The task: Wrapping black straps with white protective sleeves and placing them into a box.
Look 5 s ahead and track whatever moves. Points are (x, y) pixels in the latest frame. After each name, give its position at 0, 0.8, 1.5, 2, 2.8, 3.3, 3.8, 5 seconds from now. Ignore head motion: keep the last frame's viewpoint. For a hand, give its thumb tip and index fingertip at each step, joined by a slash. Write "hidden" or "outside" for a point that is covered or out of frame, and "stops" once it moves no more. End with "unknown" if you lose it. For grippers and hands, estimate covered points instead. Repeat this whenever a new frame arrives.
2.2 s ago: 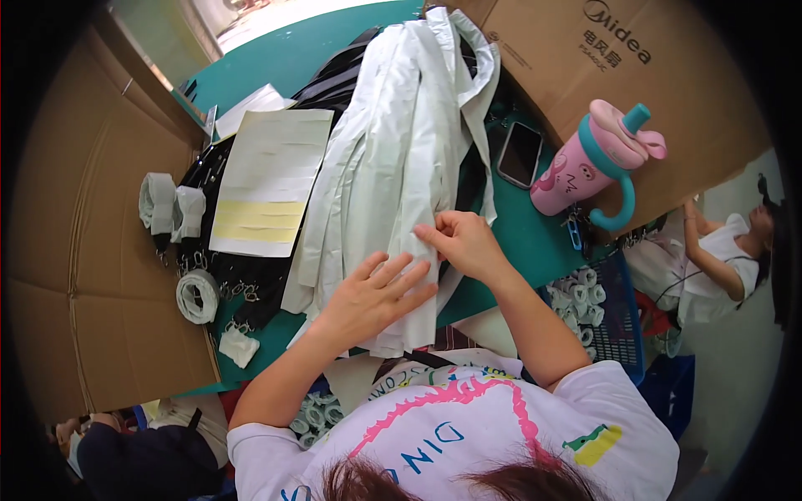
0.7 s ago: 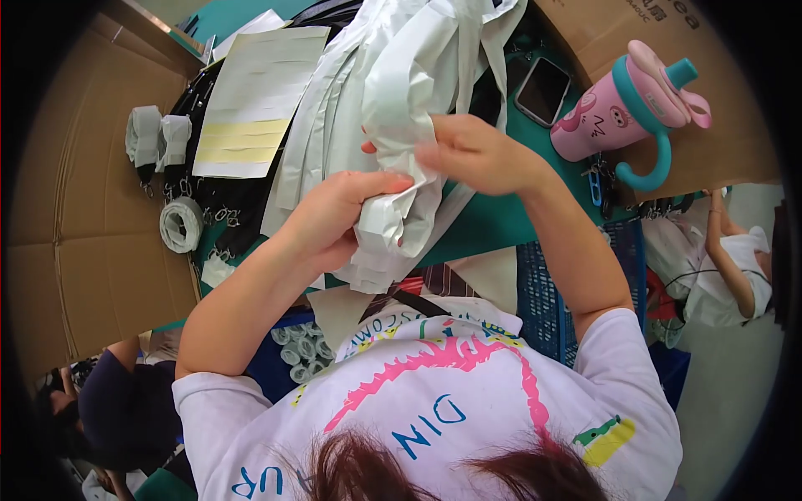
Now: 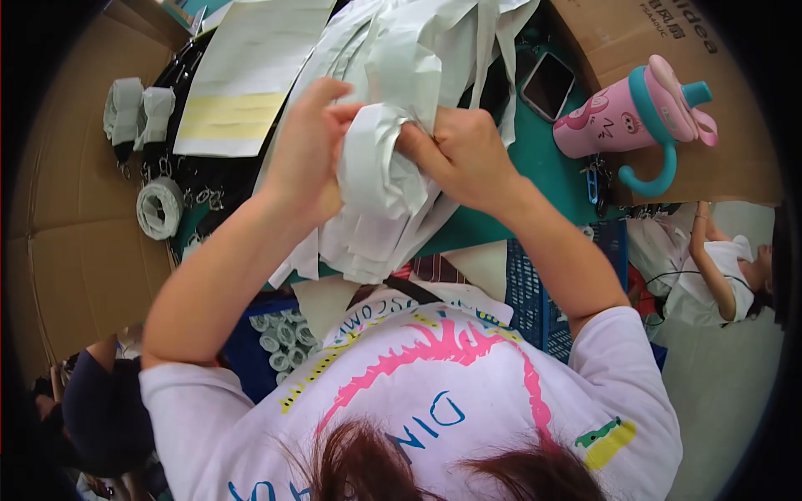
black strap in white sleeve: (386, 157) (457, 162) (455, 156) (427, 173) (462, 173) (448, 123) (372, 65) (222, 68)
left hand: (346, 88)/(372, 113) (448, 229)/(444, 211) (438, 201)/(432, 156) (421, 149)/(427, 174) (453, 207)/(461, 196) (452, 137)/(448, 131) (354, 78)/(368, 77) (107, 183)/(109, 171)
right hand: (396, 139)/(414, 138) (485, 170)/(438, 102) (470, 123)/(435, 111) (434, 156)/(414, 151) (468, 184)/(444, 132) (461, 89)/(437, 34) (377, 132)/(397, 83) (231, 90)/(239, 70)

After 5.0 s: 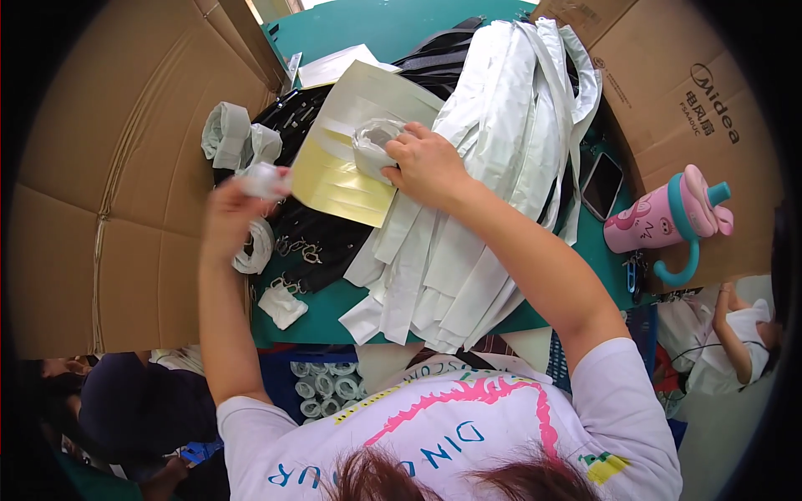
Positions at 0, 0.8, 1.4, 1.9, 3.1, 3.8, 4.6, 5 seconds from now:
black strap in white sleeve: (380, 148) (537, 186) (583, 187) (571, 201) (543, 169) (559, 186) (593, 203) (567, 198)
white adhesive strip: (263, 182) (539, 215) (549, 215) hidden (538, 221) (565, 228) (547, 218) hidden
left hand: (263, 213)/(262, 201) (535, 217)/(506, 238) (563, 220)/(535, 204) (565, 265)/(555, 211) (476, 196)/(492, 202) (548, 240)/(534, 242) (555, 229)/(536, 230) (529, 243)/(527, 218)
right hand: (387, 171)/(394, 155) (547, 219)/(543, 194) (575, 225)/(572, 206) (577, 253)/(588, 230) (559, 218)/(564, 195) (571, 245)/(573, 221) (566, 237)/(569, 211) (543, 244)/(548, 219)

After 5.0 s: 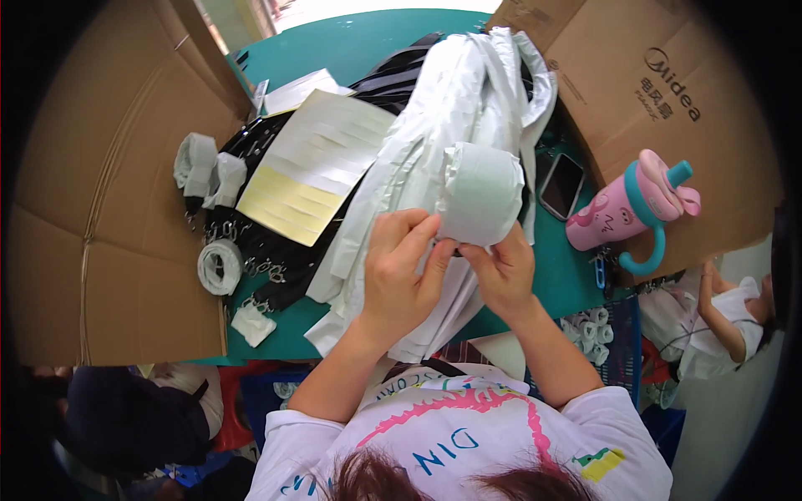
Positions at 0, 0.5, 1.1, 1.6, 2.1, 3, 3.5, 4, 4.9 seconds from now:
black strap in white sleeve: (480, 195) (385, 186) (202, 231) (206, 235) stops
black strap in white sleeve: hidden hidden hidden hidden (491, 209) (498, 232) (475, 265) (491, 246) (507, 262)
left hand: (446, 242)/(440, 219) (354, 246)/(342, 239) (217, 247)/(205, 246) (243, 253)/(216, 237) (471, 284)/(502, 274) (499, 321)/(504, 310) (476, 270)/(483, 278) (465, 240)/(477, 244) (510, 303)/(505, 297)
right hand: (464, 243)/(467, 218) (378, 241)/(373, 207) (434, 239)/(427, 231) (495, 227)/(493, 222) (512, 219)/(507, 219) (504, 210)/(490, 212) (497, 268)/(496, 269) (505, 249)/(492, 251) (527, 271)/(509, 218)

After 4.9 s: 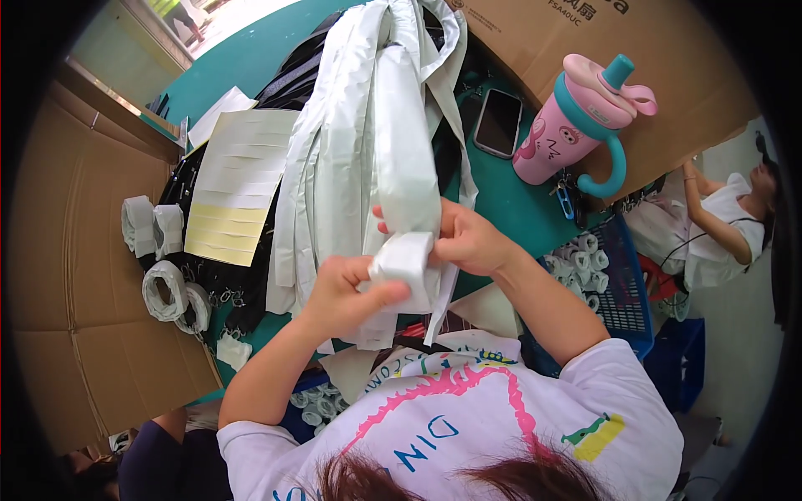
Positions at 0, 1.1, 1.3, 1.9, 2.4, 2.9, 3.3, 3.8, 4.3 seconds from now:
black strap in white sleeve: (407, 244) (414, 254) (401, 260) (389, 256) (337, 210) (348, 158) (216, 163) (221, 179) (212, 191)
white adhesive strip: hidden hidden hidden hidden hidden hidden hidden (203, 219) (50, 266)
left hand: (408, 298)/(406, 290) (415, 308)/(417, 292) (403, 280)/(410, 284) (399, 272)/(395, 246) (332, 224)/(329, 205) (219, 219)/(223, 209) (216, 230)/(216, 221) (199, 235)/(198, 224) (34, 276)/(36, 264)
right hand: (426, 252)/(390, 195) (417, 234)/(388, 195) (398, 274)/(370, 235) (387, 217)/(362, 210) (344, 260)/(346, 213) (362, 162)/(342, 156) (202, 162)/(204, 177) (211, 171)/(206, 187) (198, 190)/(200, 200)

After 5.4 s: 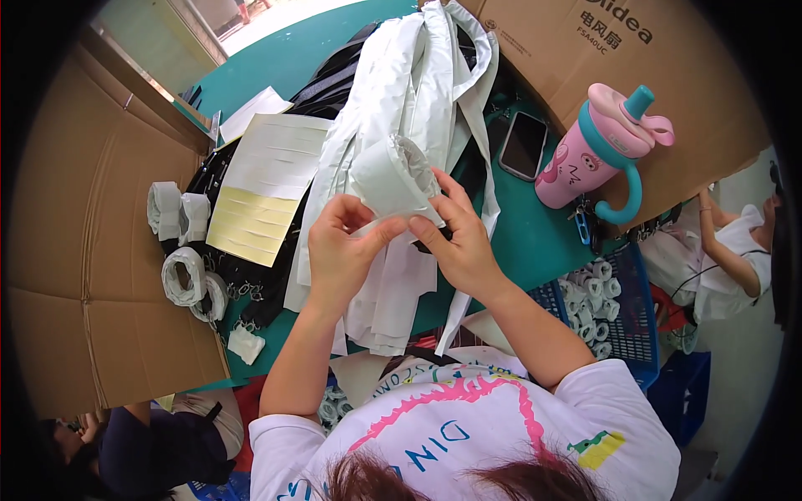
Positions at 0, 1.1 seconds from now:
black strap in white sleeve: (397, 184) (346, 236)
white adhesive strip: (391, 220) (353, 234)
left hand: (399, 223)/(371, 222) (357, 281)/(349, 205)
right hand: (411, 227)/(409, 204) (374, 290)/(384, 240)

